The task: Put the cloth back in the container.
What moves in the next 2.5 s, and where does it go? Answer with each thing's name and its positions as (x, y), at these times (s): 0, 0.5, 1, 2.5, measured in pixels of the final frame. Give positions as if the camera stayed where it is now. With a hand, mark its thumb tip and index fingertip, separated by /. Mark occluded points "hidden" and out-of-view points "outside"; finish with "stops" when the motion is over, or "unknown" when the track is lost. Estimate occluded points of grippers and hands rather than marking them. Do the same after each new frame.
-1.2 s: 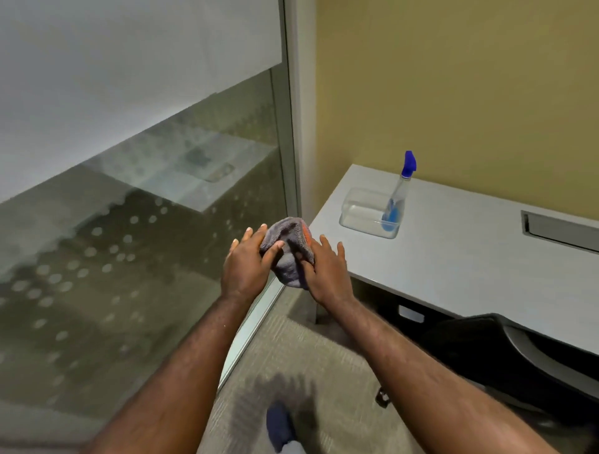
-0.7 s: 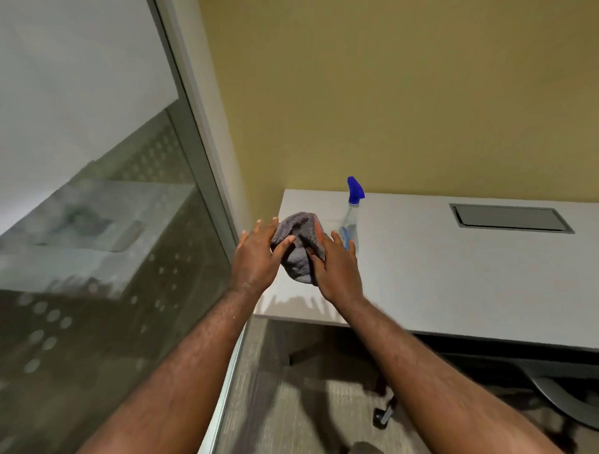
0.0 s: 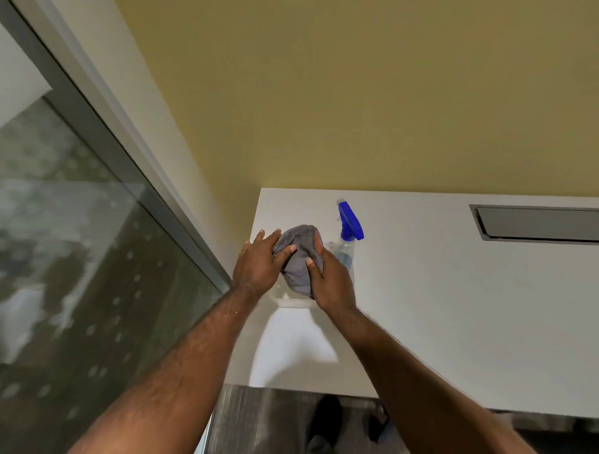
gray cloth with orange patch: (299, 259) (295, 266) (293, 273) (292, 277)
left hand: (292, 245)/(278, 231) (294, 248)/(285, 243) (295, 260)/(288, 252) (289, 273)/(284, 253)
right hand: (307, 256)/(309, 253) (304, 261)/(300, 266) (299, 269)/(302, 274) (294, 280)/(300, 254)

